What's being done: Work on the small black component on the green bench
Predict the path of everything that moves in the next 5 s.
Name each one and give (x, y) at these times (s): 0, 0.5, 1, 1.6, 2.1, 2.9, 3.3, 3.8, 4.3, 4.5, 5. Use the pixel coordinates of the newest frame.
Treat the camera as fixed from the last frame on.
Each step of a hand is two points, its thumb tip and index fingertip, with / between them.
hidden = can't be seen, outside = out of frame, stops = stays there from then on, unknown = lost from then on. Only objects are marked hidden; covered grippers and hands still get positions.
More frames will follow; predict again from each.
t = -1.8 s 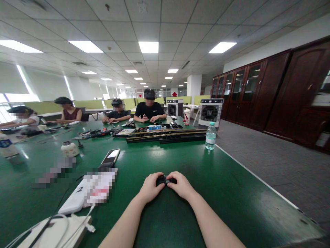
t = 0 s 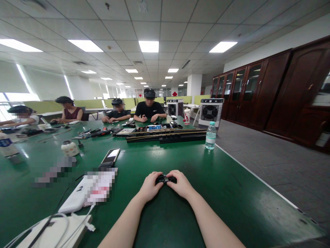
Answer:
tiny circuit board piece: (167, 178) (167, 179) (170, 171) (175, 167) (175, 167) (174, 167) (170, 170) (166, 177) (167, 178) stops
right hand: (169, 183)/(166, 178) (168, 184)/(166, 179) (169, 173)/(170, 170) (176, 167)/(176, 164) (176, 167)/(176, 164) (175, 168)/(175, 164) (170, 173)/(170, 169) (168, 180)/(166, 175) (168, 182)/(165, 178) stops

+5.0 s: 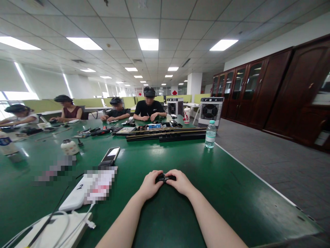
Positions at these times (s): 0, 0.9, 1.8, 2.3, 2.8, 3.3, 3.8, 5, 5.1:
tiny circuit board piece: (167, 178) (166, 178) (166, 178) (165, 176) (164, 174) (165, 176) (166, 178) (173, 166) (174, 166)
right hand: (168, 182)/(164, 177) (167, 182)/(165, 177) (167, 182)/(165, 177) (169, 184)/(166, 175) (176, 177)/(170, 170) (177, 173)/(172, 169) (167, 184)/(165, 177) (174, 168)/(174, 165) (175, 167)/(175, 164)

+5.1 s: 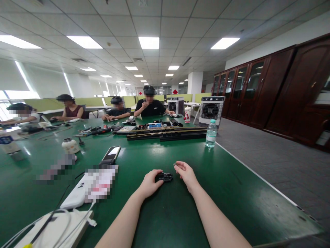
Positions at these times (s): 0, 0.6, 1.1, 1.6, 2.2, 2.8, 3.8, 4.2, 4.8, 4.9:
tiny circuit board piece: (174, 165) (175, 164) (175, 165) (168, 172) (166, 178) stops
right hand: (175, 166)/(176, 163) (176, 165)/(176, 163) (175, 165)/(176, 163) (169, 175)/(168, 170) (167, 182)/(165, 178) (176, 176)/(170, 168) (178, 174)/(172, 168) (168, 176)/(167, 171) (167, 181)/(165, 176) (167, 181)/(165, 176)

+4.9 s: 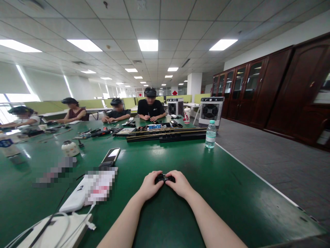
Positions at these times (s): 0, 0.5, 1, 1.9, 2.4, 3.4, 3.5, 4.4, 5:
tiny circuit board piece: (166, 178) (167, 175) (171, 169) (174, 166) (175, 166) (173, 166) (172, 166) (165, 176) (166, 179)
right hand: (167, 183)/(165, 178) (168, 177)/(167, 174) (171, 171)/(172, 168) (174, 166)/(175, 164) (175, 166)/(175, 164) (174, 167)/(174, 165) (172, 168)/(172, 165) (167, 180)/(165, 175) (167, 183)/(164, 179)

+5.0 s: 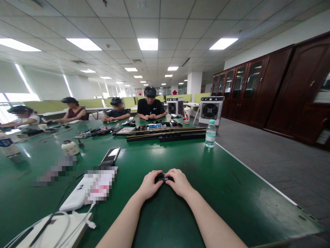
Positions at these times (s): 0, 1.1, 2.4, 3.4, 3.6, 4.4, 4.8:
tiny circuit board piece: (166, 178) (164, 174) (166, 177) (168, 172) (170, 170) (174, 165) (175, 165)
right hand: (167, 182)/(164, 178) (176, 174)/(170, 169) (167, 181)/(166, 176) (169, 175)/(168, 172) (170, 172)/(171, 170) (175, 166)/(174, 164) (175, 165)/(175, 163)

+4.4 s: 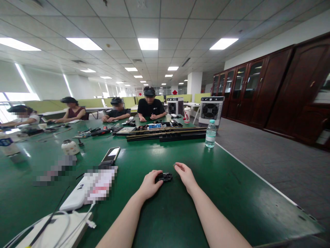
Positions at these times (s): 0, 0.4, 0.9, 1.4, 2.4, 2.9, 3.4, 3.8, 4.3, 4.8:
tiny circuit board piece: (174, 165) (175, 165) (174, 164) (168, 170) (166, 178) stops
right hand: (175, 165)/(174, 164) (176, 165)/(175, 163) (174, 165)/(174, 162) (170, 173)/(168, 168) (167, 181)/(165, 177) (167, 181)/(165, 177) (167, 183)/(165, 178) (170, 183)/(166, 175) (170, 180)/(167, 173) (168, 180)/(166, 173)

